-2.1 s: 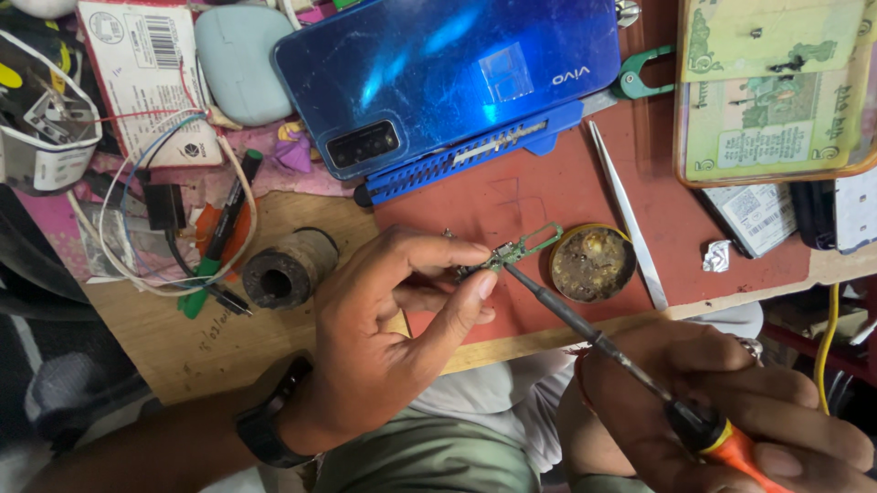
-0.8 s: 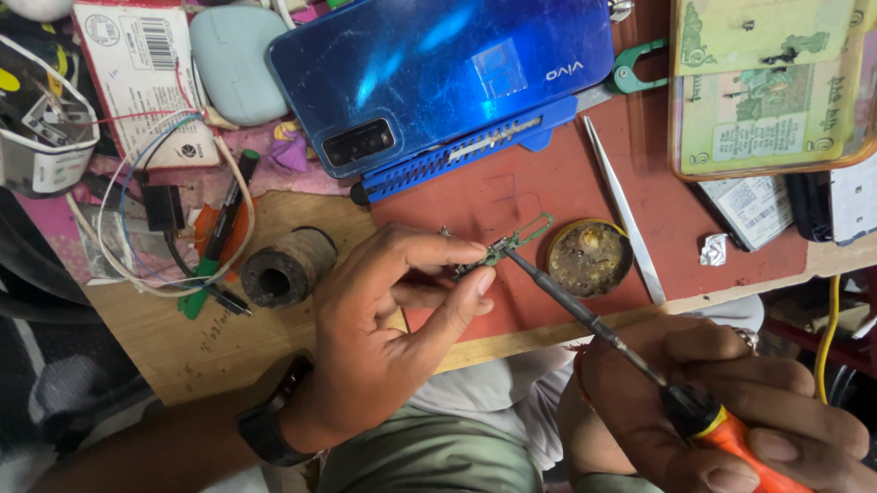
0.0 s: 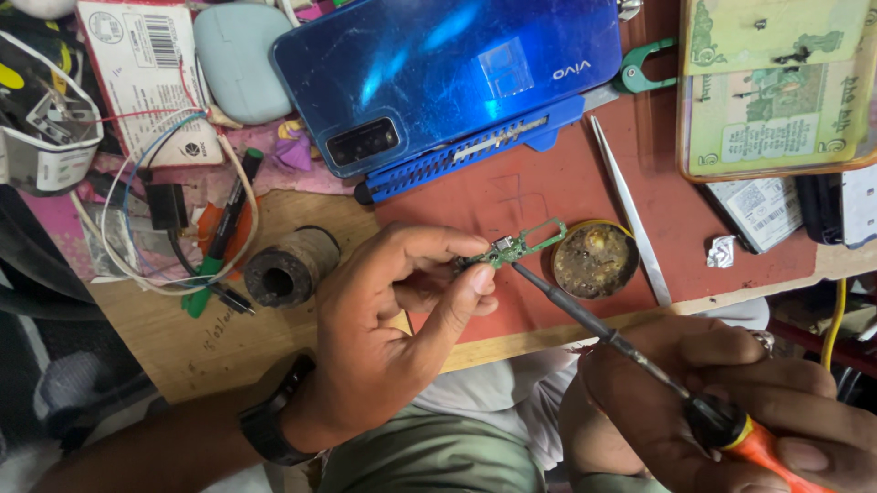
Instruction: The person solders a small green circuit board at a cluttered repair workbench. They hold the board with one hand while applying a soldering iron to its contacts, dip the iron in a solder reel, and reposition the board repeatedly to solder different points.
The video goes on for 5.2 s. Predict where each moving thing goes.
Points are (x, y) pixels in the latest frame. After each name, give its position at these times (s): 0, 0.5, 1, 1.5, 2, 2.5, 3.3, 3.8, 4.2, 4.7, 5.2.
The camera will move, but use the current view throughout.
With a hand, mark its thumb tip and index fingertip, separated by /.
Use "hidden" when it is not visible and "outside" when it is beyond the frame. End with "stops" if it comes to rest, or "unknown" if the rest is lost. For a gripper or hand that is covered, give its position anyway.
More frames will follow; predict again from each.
soldering iron with orange and yellow handle: (714, 419) (704, 415) (703, 418) (705, 423) (703, 424) (705, 433) (698, 428) (707, 433) (701, 430) stops
right hand: (773, 450)/(758, 420) (781, 458)/(764, 436) (766, 454)/(761, 437) (741, 424)/(773, 437) (750, 471)/(749, 453) (757, 470)/(786, 442) (744, 473)/(746, 458) (740, 471)/(786, 461) (751, 473)/(745, 455) (745, 472)/(746, 452) (779, 466)/(736, 446)

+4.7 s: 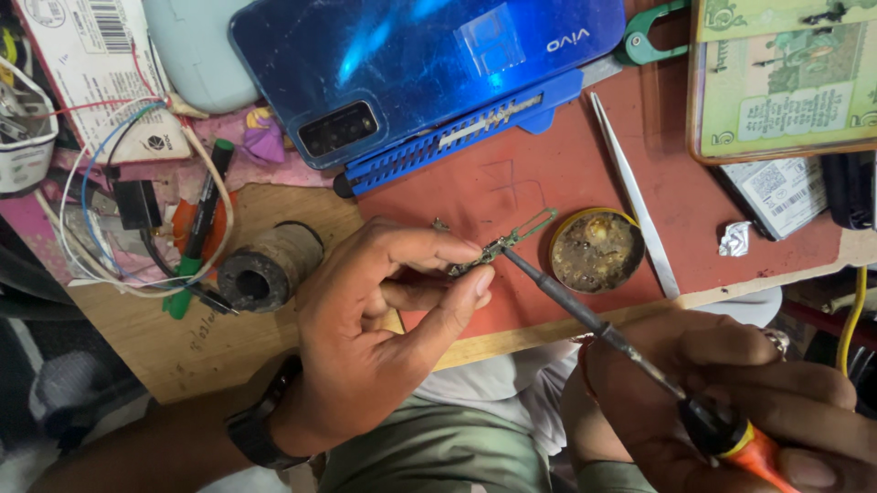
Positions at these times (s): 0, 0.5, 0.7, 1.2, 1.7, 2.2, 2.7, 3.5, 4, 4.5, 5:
right hand: (756, 464)/(757, 443) (793, 458)/(747, 436) (778, 458)/(735, 440) (734, 415)/(797, 420) (733, 435)/(754, 430) (759, 456)/(732, 436) (764, 431)/(780, 430) (752, 395)/(766, 438) (748, 396)/(793, 440) (741, 434)/(791, 433) (726, 432)/(751, 425)

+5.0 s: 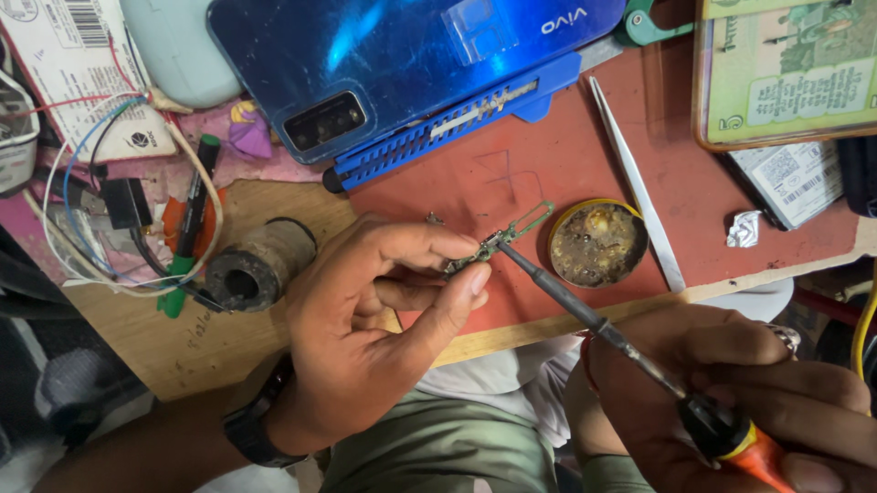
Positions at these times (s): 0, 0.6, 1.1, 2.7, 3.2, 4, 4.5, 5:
small green circuit board: (497, 240) (498, 241) (499, 239) (525, 240) (528, 276) (508, 260) hidden hidden
soldering iron with orange and yellow handle: (714, 423) (716, 435) (718, 437) hidden hidden (868, 423) (802, 385) (570, 313)
left hand: (469, 277)/(460, 240) (470, 274)/(457, 240) (464, 273)/(455, 238) (480, 264)/(481, 249) (478, 303)/(496, 307) (478, 305)/(487, 284) (498, 480)/(535, 480) (523, 491)/(569, 481)

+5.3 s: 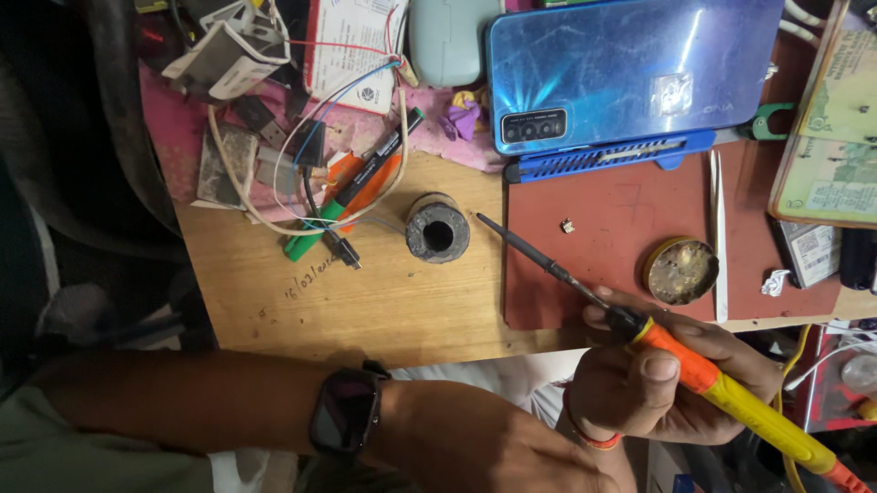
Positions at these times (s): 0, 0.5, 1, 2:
soldering iron with orange and yellow handle: (629, 323) (625, 323) (629, 322) (714, 414)
left hand: outside/(592, 487) outside/(590, 491) outside/(603, 491) (553, 276)/(563, 264)
right hand: (691, 357)/(702, 335) (690, 359)/(701, 336) (699, 358)/(703, 342) (715, 398)/(672, 389)

